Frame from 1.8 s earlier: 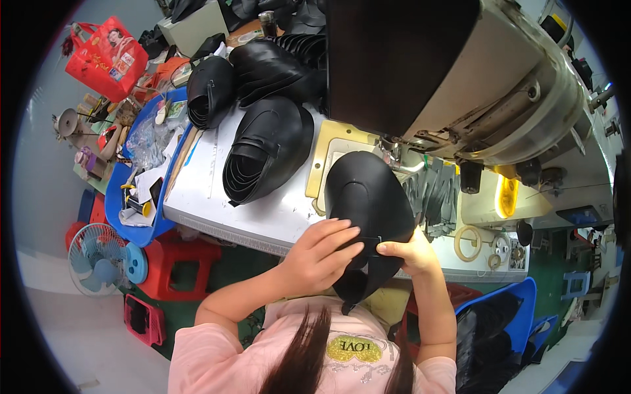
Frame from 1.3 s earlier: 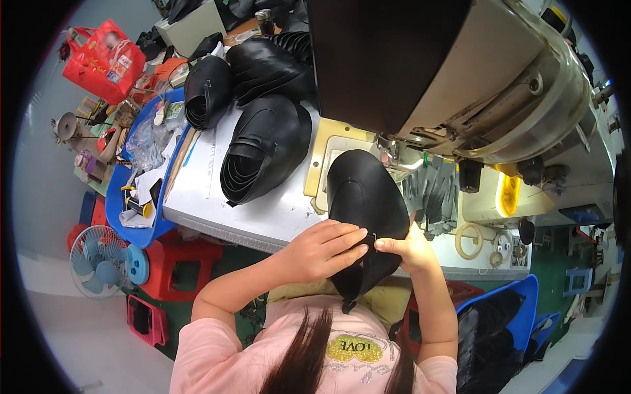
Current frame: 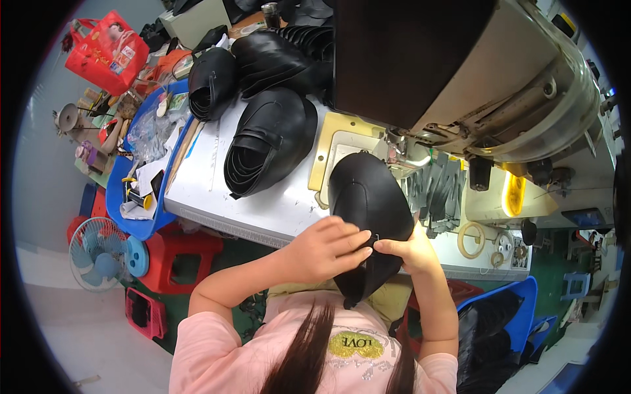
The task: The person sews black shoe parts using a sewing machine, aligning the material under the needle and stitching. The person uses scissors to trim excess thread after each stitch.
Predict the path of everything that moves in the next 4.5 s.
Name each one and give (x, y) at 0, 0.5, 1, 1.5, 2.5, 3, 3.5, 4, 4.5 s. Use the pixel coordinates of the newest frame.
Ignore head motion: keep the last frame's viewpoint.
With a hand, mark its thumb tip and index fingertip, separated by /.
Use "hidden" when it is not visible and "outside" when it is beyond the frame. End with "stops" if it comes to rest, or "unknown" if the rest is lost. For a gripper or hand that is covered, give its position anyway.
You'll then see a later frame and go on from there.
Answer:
left hand: (350, 255)/(362, 242) (318, 231)/(345, 208) (312, 234)/(339, 211) (318, 245)/(333, 226) (310, 241)/(304, 204) (357, 258)/(367, 243) (335, 235)/(337, 230) (318, 224)/(319, 205) (320, 240)/(321, 238)
right hand: (379, 249)/(378, 207) (404, 248)/(397, 205) (400, 250)/(396, 204) (398, 240)/(391, 200) (396, 244)/(389, 199) (381, 241)/(378, 202) (384, 226)/(381, 203) (401, 234)/(392, 203) (425, 240)/(404, 210)

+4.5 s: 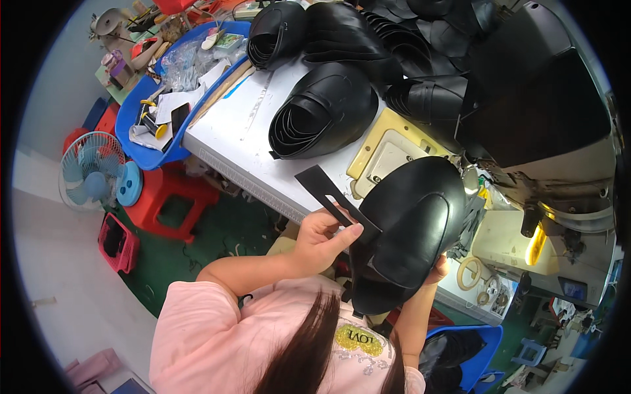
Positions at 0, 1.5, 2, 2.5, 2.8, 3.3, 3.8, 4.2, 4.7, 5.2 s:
black leather shoe upper with strap: (408, 229) (408, 223) (415, 226) (409, 224) (412, 226) (408, 230) (397, 235) (394, 230) (420, 200) (431, 204)
small thread snip scissors: hidden (452, 246) (452, 247) (447, 246) (449, 249) (453, 251) (455, 240) (456, 231) (456, 220) hidden
left hand: (358, 230)/(361, 229) (381, 256)/(382, 258) (379, 258)/(401, 256) (380, 259)/(397, 252) (379, 262)/(396, 254) (375, 252)/(391, 221) (359, 229)/(384, 217) (359, 218)/(376, 207) (398, 227)/(408, 226) (424, 184)/(438, 180)
right hand: (441, 260)/(429, 227) (430, 249)/(426, 223) (425, 256)/(421, 227) (423, 251)/(419, 229) (415, 262)/(419, 230) (414, 265)/(421, 230) (422, 275)/(422, 244) (420, 267)/(424, 231) (420, 228)/(425, 202) (447, 211)/(452, 218)

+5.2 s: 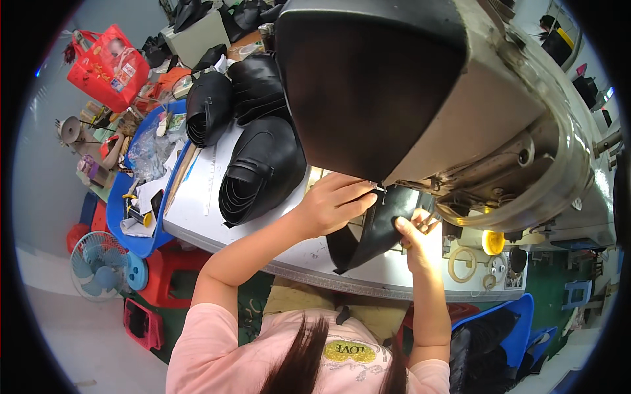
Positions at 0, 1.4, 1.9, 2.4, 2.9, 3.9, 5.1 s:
black leather shoe upper with strap: (378, 222) (386, 216) (388, 218) (387, 217) (387, 216) (387, 222) (338, 248)
left hand: (360, 206)/(370, 199) (365, 185)/(369, 184) (370, 190)/(371, 187) (369, 187)/(369, 185) (363, 183)/(367, 181) (371, 198)/(379, 192) (320, 222)/(323, 210)

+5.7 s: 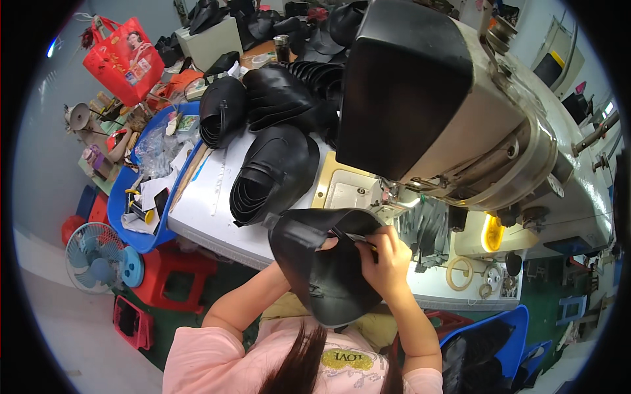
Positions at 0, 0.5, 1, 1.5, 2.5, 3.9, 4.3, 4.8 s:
black leather shoe upper with strap: (323, 261) (358, 246) (351, 259) (328, 255) (223, 111) (228, 109) stops
black leather shoe upper with strap: (276, 169) (276, 169) (276, 169) (276, 169) (276, 169) (359, 236) (357, 236) (360, 243)
small thread snip scissors: (363, 239) (399, 257) (402, 260) (391, 257) (407, 261) (379, 277) (379, 275) (411, 253)
left hand: (330, 239)/(335, 234) (340, 285)/(354, 244) (314, 247)/(332, 244) (284, 249)/(304, 233) (205, 114)/(205, 117) (355, 255)/(360, 258) (358, 255)/(356, 267) (362, 263)/(362, 261)
right hand: (363, 245)/(371, 239) (376, 264)/(376, 243) (394, 273)/(386, 249) (392, 256)/(382, 260) (396, 257)/(396, 264) (358, 274)/(362, 285) (358, 273)/(363, 284) (389, 264)/(389, 249)

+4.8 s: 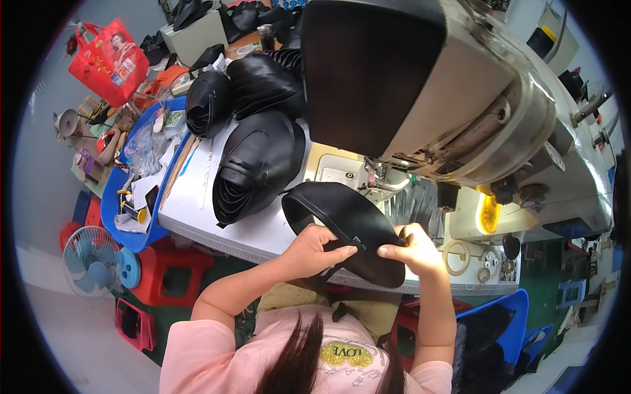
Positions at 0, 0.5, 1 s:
black leather shoe upper with strap: (347, 229) (340, 219) (352, 209)
small thread snip scissors: (402, 237) (391, 231) (401, 220)
left hand: (351, 250)/(352, 248) (346, 240)/(348, 230) (346, 222)/(347, 214)
right hand: (379, 250)/(380, 234) (357, 243)/(363, 229) (361, 228)/(363, 215)

